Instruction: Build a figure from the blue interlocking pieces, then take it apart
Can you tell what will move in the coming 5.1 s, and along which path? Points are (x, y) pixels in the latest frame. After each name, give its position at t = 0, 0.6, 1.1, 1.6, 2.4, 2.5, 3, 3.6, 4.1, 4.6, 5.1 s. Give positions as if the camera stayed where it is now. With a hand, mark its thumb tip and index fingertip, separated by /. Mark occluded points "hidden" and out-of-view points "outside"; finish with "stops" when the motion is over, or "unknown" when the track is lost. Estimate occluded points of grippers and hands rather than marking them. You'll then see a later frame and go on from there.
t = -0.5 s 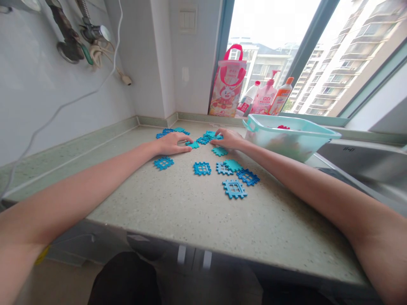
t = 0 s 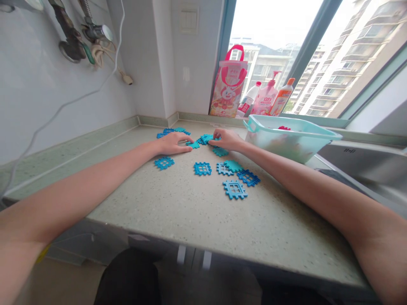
turquoise interlocking panel: (194, 145) (192, 146) (190, 150) (202, 126) (221, 139) (221, 140) (221, 143) (148, 188) (191, 183) (184, 179) (184, 180)
light blue and turquoise interlocking panel: (209, 139) (204, 146) (201, 151) (206, 128) (226, 142) (226, 143) (226, 144) (200, 204) (226, 167) (234, 173) (222, 171)
dark blue square frame piece: (235, 190) (235, 190) (235, 190) (235, 190) (235, 190) (235, 190) (235, 190) hidden hidden hidden (212, 174)
left hand: (192, 150)/(193, 144) (193, 152)/(192, 141) (186, 157)/(183, 153) (212, 141)/(213, 138) (230, 155)/(227, 146) (229, 154)/(227, 145) (224, 158)/(224, 147) (137, 202)/(154, 179) (187, 196)/(187, 182) (186, 165)/(193, 169) (179, 179)/(184, 174)
right hand: (209, 142)/(213, 140) (204, 151)/(201, 145) (197, 157)/(194, 151) (207, 135)/(210, 129) (223, 152)/(226, 139) (223, 153)/(226, 139) (223, 157)/(226, 137) (200, 216)/(195, 198) (226, 173)/(226, 168) (221, 166)/(216, 155) (217, 170)/(208, 169)

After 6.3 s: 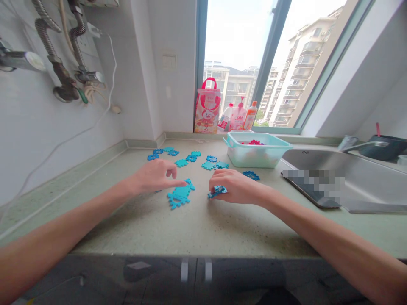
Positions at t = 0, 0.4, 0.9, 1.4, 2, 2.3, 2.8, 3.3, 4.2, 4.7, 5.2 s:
turquoise interlocking panel: (181, 195) (189, 184) (190, 165) (200, 179) (202, 182) (202, 181) (205, 172) (199, 174) (193, 172) (195, 176) (194, 172)
dark blue square frame piece: (218, 192) (216, 206) (213, 182) (214, 181) (211, 182) (211, 181) (214, 175) (207, 181) (202, 180) (205, 186) (204, 181)
small turquoise square piece: (209, 166) (209, 166) (209, 166) (209, 166) (209, 166) (209, 166) (209, 166) (209, 166) (206, 174) (212, 174) (207, 161)
left hand: (186, 186)/(175, 181) (186, 192)/(183, 183) (192, 167)/(191, 166) (200, 179)/(200, 183) (203, 184)/(201, 187) (204, 185)/(203, 187) (204, 185)/(200, 173) (204, 187)/(203, 177) (196, 187)/(198, 168) (197, 188)/(199, 170) (198, 186)/(199, 174)
right hand: (209, 201)/(209, 196) (214, 223)/(204, 205) (210, 184)/(208, 178) (209, 186)/(208, 177) (207, 189)/(209, 180) (207, 191)/(209, 181) (206, 180)/(208, 177) (216, 163)/(212, 171) (213, 177)/(209, 174) (214, 176)/(209, 169) (211, 164)/(212, 163)

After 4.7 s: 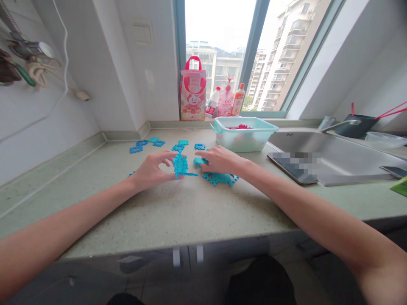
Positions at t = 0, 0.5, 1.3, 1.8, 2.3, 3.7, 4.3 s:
turquoise interlocking panel: (180, 165) (179, 161) (181, 160) (181, 160) (181, 160) (182, 176) (184, 178)
dark blue square frame piece: (190, 175) (189, 170) (190, 170) (190, 171) (191, 171) (184, 180) (184, 180)
small turquoise square piece: (200, 162) (193, 149) (192, 155) (191, 156) (191, 155) (181, 167) (182, 168)
left hand: (183, 177)/(184, 159) (184, 175)/(185, 163) (185, 175)/(186, 166) (185, 174)/(187, 166) (188, 174)/(187, 168) (182, 184)/(174, 187) (183, 184)/(168, 187)
right hand: (202, 163)/(196, 157) (197, 151)/(197, 150) (194, 159)/(189, 154) (195, 159)/(189, 155) (195, 158)/(190, 155) (192, 175)/(183, 163) (190, 166)/(191, 170)

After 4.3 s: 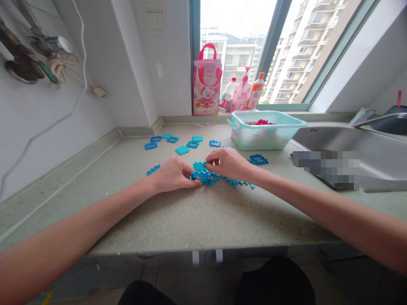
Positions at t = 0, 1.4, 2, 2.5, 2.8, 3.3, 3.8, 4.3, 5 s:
light blue and turquoise interlocking panel: (237, 181) (231, 172) (201, 165) (201, 167) (199, 169) stops
left hand: (203, 184)/(187, 187) (190, 153)/(196, 155) (206, 193)/(207, 161) (198, 179)/(201, 159) (197, 179)/(201, 163) (197, 179)/(200, 164) (196, 178)/(202, 164) (202, 179)/(205, 164) (201, 178)/(203, 161)
right hand: (208, 164)/(209, 169) (239, 179)/(234, 170) (209, 170)/(203, 160) (206, 174)/(203, 165) (208, 177)/(204, 167) (215, 178)/(211, 177) (207, 181)/(207, 177) (217, 163)/(208, 157) (208, 177)/(201, 173)

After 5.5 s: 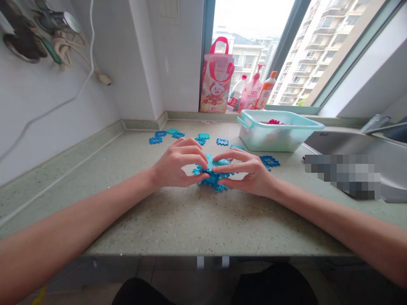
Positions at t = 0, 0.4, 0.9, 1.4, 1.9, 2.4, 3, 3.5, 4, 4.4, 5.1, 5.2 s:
turquoise interlocking panel: (211, 180) (212, 181) (216, 181) (214, 182) (218, 181) (218, 179) (219, 179) stops
light blue and turquoise interlocking panel: (212, 166) (211, 167) (217, 168) (214, 170) (216, 167) (219, 166) (219, 165) (221, 166) stops
left hand: (209, 177)/(205, 172) (210, 176)/(206, 175) (210, 176)/(205, 175) (203, 171)/(203, 171) (203, 173)/(206, 172) (208, 171)/(211, 173) (207, 169)/(211, 171) (207, 169)/(212, 171) (209, 171)/(218, 172) stops
right hand: (219, 182)/(212, 173) (221, 181)/(211, 174) (228, 179)/(214, 165) (227, 173)/(219, 170) (226, 173)/(218, 167) (218, 184)/(213, 175) (220, 180)/(214, 173) (225, 177)/(214, 168) (226, 175)/(214, 164) (221, 174)/(233, 174) (224, 172)/(233, 172) (224, 172)/(233, 173)

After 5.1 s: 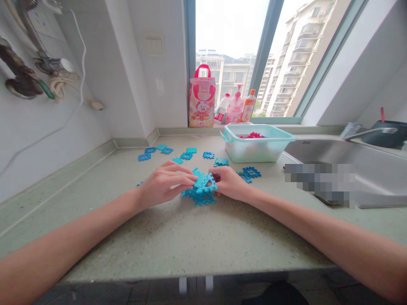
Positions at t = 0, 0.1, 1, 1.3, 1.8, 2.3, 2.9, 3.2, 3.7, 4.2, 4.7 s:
turquoise interlocking panel: (201, 193) (201, 194) (195, 193) (193, 191) (189, 170) (187, 165) (191, 172) (191, 177) (182, 188) (183, 189) (184, 185)
light blue and turquoise interlocking panel: (203, 182) (204, 182) (197, 179) (194, 181) (188, 160) (191, 159) (196, 166) (197, 169) (189, 183) (188, 185) (188, 181)
left hand: (191, 187)/(196, 188) (192, 186)/(196, 187) (186, 214)/(194, 159) (192, 206)/(193, 161) (195, 187)/(194, 170) (192, 179)/(184, 153) (194, 188)/(188, 161) (181, 167)/(189, 160) (175, 189)/(189, 177) (179, 188)/(184, 181) (180, 179)/(184, 179)
right hand: (205, 187)/(214, 187) (205, 187)/(214, 187) (214, 167)/(205, 165) (195, 192)/(194, 180) (196, 171)/(198, 160) (199, 175)/(199, 161) (199, 183)/(201, 164) (200, 183)/(202, 165) (198, 196)/(191, 185) (198, 196)/(191, 191) (199, 194)/(191, 191)

